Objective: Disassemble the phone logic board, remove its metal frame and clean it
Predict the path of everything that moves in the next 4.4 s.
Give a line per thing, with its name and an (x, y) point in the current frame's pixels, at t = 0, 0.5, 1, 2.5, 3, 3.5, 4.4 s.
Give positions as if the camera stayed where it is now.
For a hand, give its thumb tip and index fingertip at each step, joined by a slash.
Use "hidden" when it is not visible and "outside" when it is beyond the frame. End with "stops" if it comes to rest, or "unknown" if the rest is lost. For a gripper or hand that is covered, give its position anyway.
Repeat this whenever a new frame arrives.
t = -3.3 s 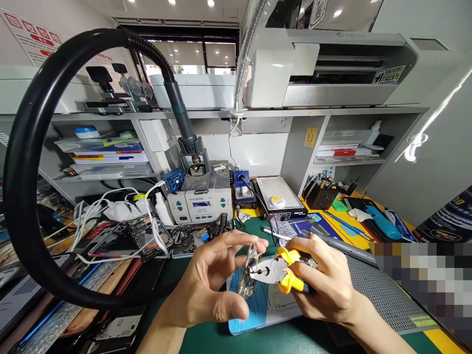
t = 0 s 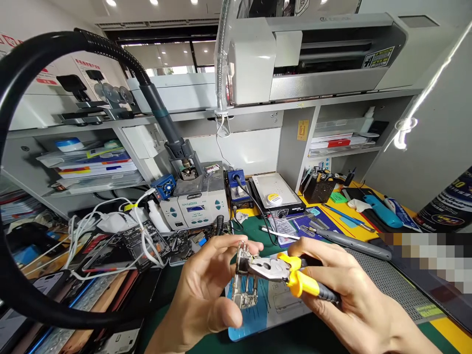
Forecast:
yellow-handled pliers: (292, 273) (290, 280) (290, 281) (281, 259) (281, 263) (281, 261) (282, 270)
phone logic board: (244, 276) (246, 282) (250, 289) (247, 264) (249, 266) (250, 265) (249, 272)
left hand: (233, 325)/(242, 241) (222, 311)/(246, 240) (221, 307)/(251, 245) (230, 287)/(239, 230) (237, 290)/(242, 232) (239, 287)/(239, 231) (239, 304)/(242, 235)
right hand: (306, 284)/(304, 301) (315, 293)/(303, 296) (317, 291)/(303, 295) (300, 275)/(275, 258) (298, 277)/(282, 271) (297, 274)/(280, 267) (304, 285)/(297, 294)

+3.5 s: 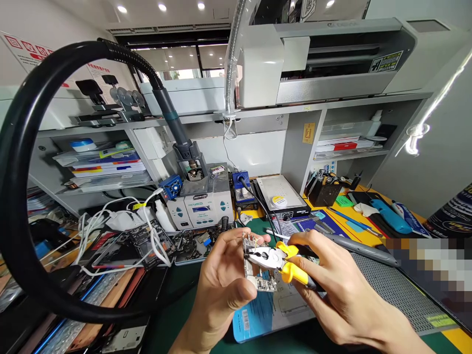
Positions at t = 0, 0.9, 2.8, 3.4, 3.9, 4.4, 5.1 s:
yellow-handled pliers: (288, 264) (289, 272) (306, 284) stops
phone logic board: (259, 265) (259, 272) (263, 297) (264, 302) (268, 297) (269, 300) (272, 307)
left hand: (249, 287)/(247, 232) (251, 303)/(250, 236) outside/(259, 255) outside/(261, 260) outside/(260, 256) outside/(259, 256) outside/(259, 260)
right hand: (304, 277)/(287, 269) (312, 288)/(305, 297) (311, 300)/(322, 310) (318, 303)/(327, 319) (310, 298)/(317, 311) (311, 298)/(318, 314) (317, 304)/(302, 310)

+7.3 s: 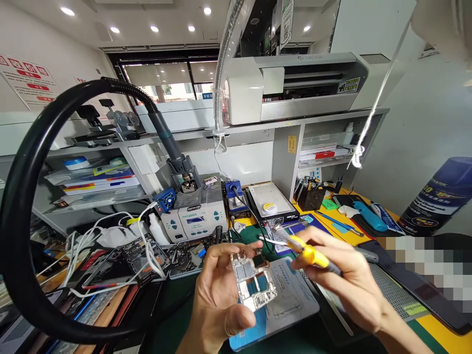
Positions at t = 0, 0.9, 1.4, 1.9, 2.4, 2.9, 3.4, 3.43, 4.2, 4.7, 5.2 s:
yellow-handled pliers: (309, 254) (300, 255) (289, 247) (283, 255) (279, 265) (286, 263) (297, 300) (297, 300) (296, 319) (294, 321) (296, 327)
phone logic board: (253, 282) (242, 288) (251, 288) (259, 297) (257, 301) stops
small metal shield frame piece: (264, 236) (265, 234) (257, 226) (247, 237) (244, 252) (242, 265) (243, 270) (242, 270) (250, 269) (251, 271) (252, 279)
left hand: (248, 318)/(240, 253) (216, 304)/(239, 248) (259, 262)/(259, 256) (268, 281)/(269, 278) (248, 255)/(250, 256) (240, 262)/(239, 265) (241, 269)/(245, 266) (241, 269)/(244, 265) (247, 276)/(251, 271) (249, 279)/(252, 270) (250, 284)/(253, 277)
right hand: (306, 270)/(298, 282) (323, 286)/(306, 293) (312, 260)/(306, 273) (305, 266)/(296, 278) (300, 277)/(289, 289) (312, 282)/(293, 293) (317, 339)/(289, 323) (317, 339)/(289, 322) (307, 346)/(292, 346) outside/(281, 338) outside

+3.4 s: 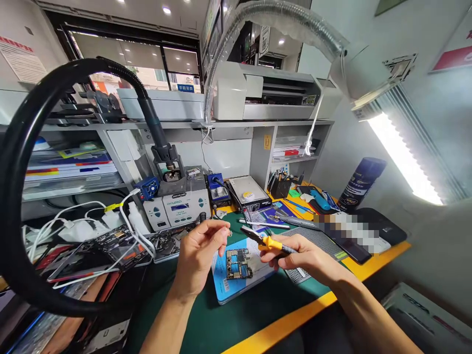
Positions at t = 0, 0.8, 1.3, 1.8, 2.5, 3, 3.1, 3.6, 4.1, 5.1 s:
yellow-handled pliers: (269, 243) (269, 252) (267, 254) (268, 256) (268, 248) (262, 244) (263, 244) (265, 245) (279, 239) (286, 238)
phone logic board: (238, 265) (238, 265) (238, 265) (238, 265) (238, 265) (238, 265) (238, 265) (238, 265) (238, 265) (243, 252)
left hand: (229, 230)/(231, 229) (234, 234)/(236, 232) (236, 235)/(237, 233) (237, 238)/(238, 236) (235, 234)/(236, 234) (236, 234)/(237, 235) (236, 235)/(237, 235) (235, 235)/(233, 233) (227, 236)/(227, 238) (236, 257)/(237, 256)
right hand: (281, 268)/(264, 262) (275, 272)/(266, 274) (275, 277)/(258, 271) (291, 275)/(279, 287) (288, 278)/(265, 273) (278, 264)/(258, 250) (279, 264)/(259, 250) (284, 260)/(279, 264) (290, 249)/(289, 245) (252, 276)/(265, 248)

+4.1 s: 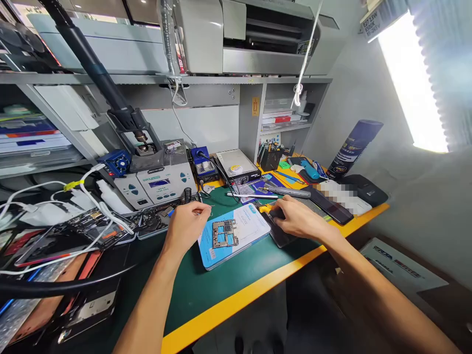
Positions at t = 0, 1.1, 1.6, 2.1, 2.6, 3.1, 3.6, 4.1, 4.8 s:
phone logic board: (224, 233) (228, 223) (227, 201) (218, 211) stops
left hand: (211, 209)/(212, 211) (221, 228)/(222, 227) (217, 210)/(222, 210) (216, 216)/(215, 219) (222, 218)/(225, 215) (222, 214)/(223, 216) (225, 216)/(226, 217) (220, 214)/(220, 224) (222, 212)/(223, 223)
right hand: (277, 217)/(276, 214) (235, 244)/(247, 217) (226, 227)/(247, 205) (234, 207)/(237, 205) (234, 208)/(237, 206) (235, 209)/(238, 206) (235, 209)/(237, 208) (236, 210)/(238, 207) (238, 212)/(237, 208)

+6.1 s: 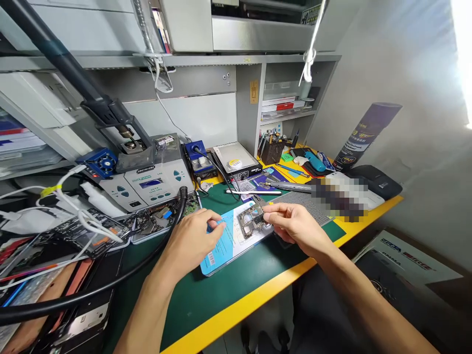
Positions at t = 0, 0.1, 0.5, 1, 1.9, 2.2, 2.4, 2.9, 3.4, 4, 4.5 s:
small metal shield frame piece: hidden hidden hidden (231, 267) (234, 278) (230, 278) (228, 279) (225, 298) (220, 299) (224, 292) (222, 288)
left hand: (222, 222)/(222, 225) (222, 220)/(222, 222) (245, 244)/(243, 243) (229, 267)/(233, 276) (230, 274)/(236, 277) (228, 277)/(235, 274) (225, 282)/(233, 272) (213, 309)/(230, 310) (212, 303)/(223, 301) (223, 293)/(223, 308) (219, 280)/(219, 293)
right hand: (261, 214)/(260, 213) (257, 217)/(256, 217) (250, 236)/(254, 239) (238, 277)/(240, 272) (238, 281)/(241, 302) (233, 286)/(233, 292) (231, 287)/(229, 285) (230, 311)/(226, 302) (219, 310)/(221, 303) (223, 300)/(224, 304) (225, 300)/(218, 293)

